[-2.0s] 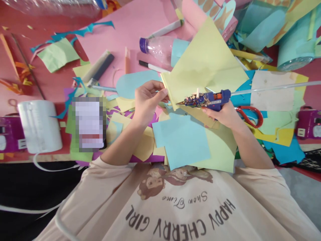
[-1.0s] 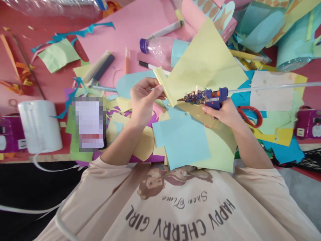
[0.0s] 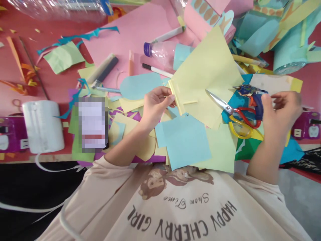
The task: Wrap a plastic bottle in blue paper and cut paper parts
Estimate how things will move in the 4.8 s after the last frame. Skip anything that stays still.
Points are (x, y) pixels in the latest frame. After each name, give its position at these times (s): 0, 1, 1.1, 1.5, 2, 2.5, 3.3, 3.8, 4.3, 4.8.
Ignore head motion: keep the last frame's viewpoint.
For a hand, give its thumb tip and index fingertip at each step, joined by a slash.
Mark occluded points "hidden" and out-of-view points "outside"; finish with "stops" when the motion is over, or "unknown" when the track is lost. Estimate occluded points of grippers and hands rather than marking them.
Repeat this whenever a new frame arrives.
rolled yellow paper stick: (176, 97) (185, 102) (186, 102) (188, 105) (186, 111) (189, 119) (189, 117) stops
left hand: (178, 95)/(172, 96) (185, 103)/(178, 103) (186, 104)/(178, 104) (186, 106)/(180, 107) (182, 113)/(181, 113) (183, 135)/(189, 126) (184, 133)/(190, 123) (186, 131)/(190, 121) (184, 132)/(191, 120) (185, 131)/(192, 119)
right hand: (259, 97)/(264, 100) (191, 108)/(195, 109) (193, 107)/(197, 107) (194, 107)/(195, 108) (194, 113)/(196, 114) (194, 120)/(194, 123) (200, 121)/(196, 121) (197, 131)/(191, 126) stops

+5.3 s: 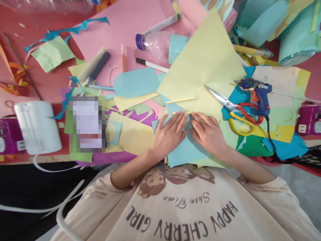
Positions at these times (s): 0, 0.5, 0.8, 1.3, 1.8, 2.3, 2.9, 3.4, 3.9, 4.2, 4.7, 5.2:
rolled yellow paper stick: (188, 112) (188, 112) (188, 111) (188, 110) (188, 108) (189, 108) (188, 108) (186, 105) (186, 102) (182, 95) (180, 94) (153, 77)
rolled yellow paper stick: (181, 100) (181, 100) (181, 100) (181, 100) (181, 100) (181, 100) (181, 100) (181, 100) (183, 97) (182, 93) (180, 88) (151, 76)
left hand: (183, 129)/(189, 115) (184, 129)/(187, 110) (185, 129)/(186, 108) (188, 128)/(186, 106) (188, 126)/(187, 109) (187, 125)/(186, 108) (184, 123)/(185, 108) (185, 119)/(185, 101) (179, 107)/(182, 104) (177, 95)/(178, 97) (174, 98)/(174, 94) (145, 85)/(149, 84)
right hand: (193, 127)/(190, 123) (192, 127)/(190, 121) (192, 125)/(190, 121) (193, 124)/(190, 112) (195, 121)/(189, 110) (195, 120)/(189, 109) (200, 123)/(193, 116) stops

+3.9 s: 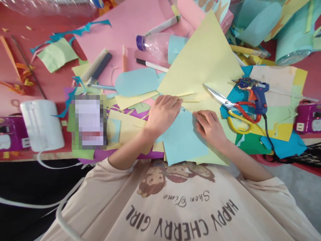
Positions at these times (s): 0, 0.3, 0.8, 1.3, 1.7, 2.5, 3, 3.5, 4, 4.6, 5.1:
rolled yellow paper stick: (185, 101) (181, 94) (179, 93) (153, 76) (144, 77) (144, 78) (144, 83) (144, 87) stops
rolled yellow paper stick: (182, 95) (181, 91) (179, 87) (151, 75) (142, 75) (136, 78) (136, 80) stops
large pale yellow paper sheet: (202, 65) (202, 65) (202, 65) (202, 65) (202, 65) (202, 65) (202, 65) (202, 65) (201, 67) (200, 71) (192, 117)
left hand: (178, 106)/(182, 103) (176, 94)/(177, 96) (173, 97)/(173, 93) (145, 84)/(149, 83) (134, 80)/(137, 84) (138, 83)/(142, 78) (152, 91)/(149, 80) unknown
right hand: (199, 122)/(192, 114) (199, 122)/(192, 114) (198, 122)/(192, 114) (199, 122)/(191, 114) (198, 122)/(191, 114) (198, 121)/(192, 114) (198, 121)/(191, 114) (199, 118)/(198, 110) (209, 115)/(204, 114) (224, 106)/(224, 99) (231, 107)/(231, 99)

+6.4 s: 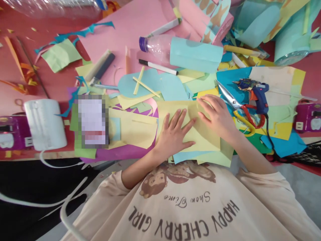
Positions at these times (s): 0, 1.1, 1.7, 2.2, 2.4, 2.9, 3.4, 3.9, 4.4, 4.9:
left hand: (193, 140)/(195, 119) (189, 130)/(189, 111) (172, 122)/(166, 104) (153, 115)/(158, 109) (150, 121)/(156, 116) (186, 130)/(190, 113) (188, 128)/(186, 108) stops
right hand: (201, 112)/(194, 100) (197, 124)/(190, 111) (196, 124)/(192, 110) (196, 124)/(193, 110) (195, 124)/(193, 110) (195, 124)/(193, 110) (195, 124)/(193, 110) (192, 126)/(193, 110) stops

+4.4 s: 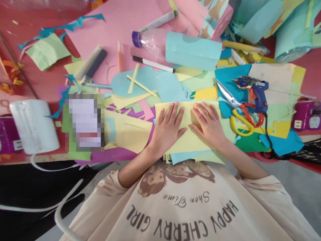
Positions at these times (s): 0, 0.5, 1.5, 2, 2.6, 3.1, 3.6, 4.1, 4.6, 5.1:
large pale yellow paper sheet: (188, 128) (187, 128) (188, 129) (187, 128) (187, 127) (188, 127) (188, 128) (188, 125) (188, 74) (184, 38)
left hand: (185, 127)/(183, 108) (185, 126)/(185, 108) (183, 124)/(188, 108) (177, 123)/(178, 108) (168, 123)/(168, 106) (164, 123)/(165, 106) (168, 120)/(171, 106) (167, 101)/(174, 102) (147, 81)/(149, 80) (161, 88)/(163, 79)
right hand: (190, 125)/(190, 109) (190, 125)/(191, 109) (189, 118)/(185, 114) (193, 117)/(192, 107) (213, 114)/(212, 106) (212, 117)/(213, 112) (211, 120)/(210, 120) (239, 119)/(240, 113) (240, 124)/(243, 113) (243, 123)/(244, 105)

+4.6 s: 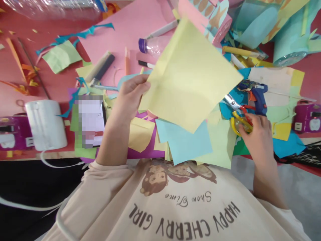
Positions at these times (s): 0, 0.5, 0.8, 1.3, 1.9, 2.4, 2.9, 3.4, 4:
large pale yellow paper sheet: (190, 77) (186, 44) (171, 42) (170, 46) (173, 49) (178, 50) (176, 49) (177, 50) (174, 50)
scissors with red and yellow handles: (237, 108) (237, 108) (237, 108) (254, 112) (217, 132) (208, 128) (206, 128) stops
left hand: (151, 83)/(153, 83) (164, 90)/(166, 81) (162, 91)/(164, 83) (162, 92)/(161, 85) (164, 92)/(161, 87) stops
right hand: (241, 125)/(243, 115) (243, 125)/(245, 107) (242, 123)/(243, 106) (253, 134)/(247, 121) (221, 145)/(218, 139) (216, 138)/(207, 138) (214, 137)/(207, 138) (212, 137)/(207, 139) (209, 140)/(205, 137)

